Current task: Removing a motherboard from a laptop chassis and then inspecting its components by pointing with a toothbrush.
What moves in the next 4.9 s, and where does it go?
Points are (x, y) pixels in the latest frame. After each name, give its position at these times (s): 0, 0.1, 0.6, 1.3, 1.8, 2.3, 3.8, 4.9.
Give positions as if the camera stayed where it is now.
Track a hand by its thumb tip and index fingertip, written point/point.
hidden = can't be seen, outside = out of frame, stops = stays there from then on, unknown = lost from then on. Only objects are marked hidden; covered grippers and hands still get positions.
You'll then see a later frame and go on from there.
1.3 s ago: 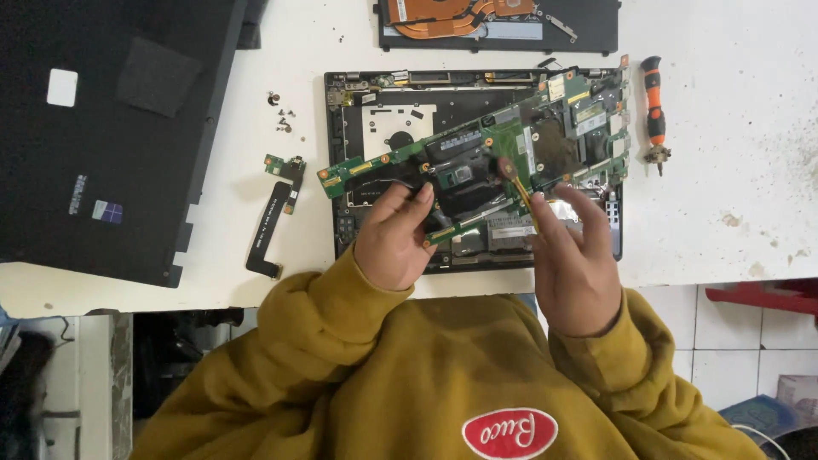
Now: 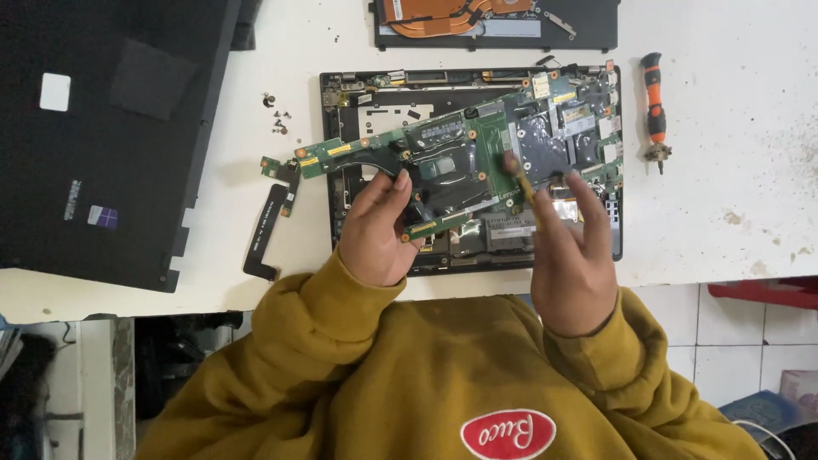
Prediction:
green laptop motherboard: (488, 156) (490, 156) (497, 158) (444, 153) (442, 151) (414, 140) (389, 129) (388, 134)
yellow toothbrush: (528, 193) (536, 190) (543, 184) (540, 176) (673, 174) (587, 161) (588, 178) (542, 176)
left hand: (396, 187)/(408, 187) (394, 189)/(408, 186) (391, 195)/(405, 187) (349, 200)/(359, 186) (337, 197)/(343, 158) (316, 178)/(319, 128) (300, 168)/(306, 124) (298, 168)/(301, 126)
right hand: (552, 228)/(542, 191) (555, 228)/(548, 190) (559, 223)/(556, 186) (555, 212)/(552, 175) (660, 206)/(673, 158) (599, 210)/(594, 169) (594, 226)/(595, 183) (557, 225)/(547, 187)

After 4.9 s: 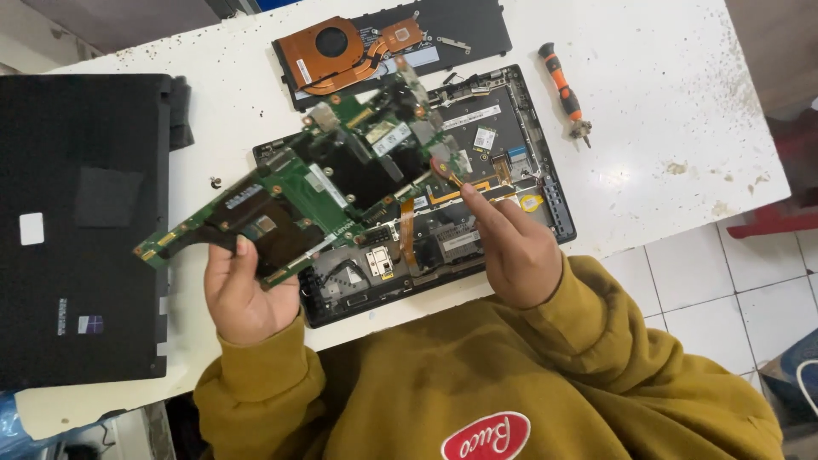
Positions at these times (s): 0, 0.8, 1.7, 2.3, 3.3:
yellow toothbrush: (460, 185) (457, 184) (454, 186) (453, 200) (479, 245)
left hand: (238, 238)/(232, 202) (238, 235)/(236, 197) (252, 237)/(248, 201) (251, 238)/(245, 200) (242, 252)/(243, 221)
right hand: (490, 225)/(465, 194) (486, 222)/(462, 191) (483, 224)/(459, 193) (482, 230)/(455, 206) (499, 263)/(478, 248)

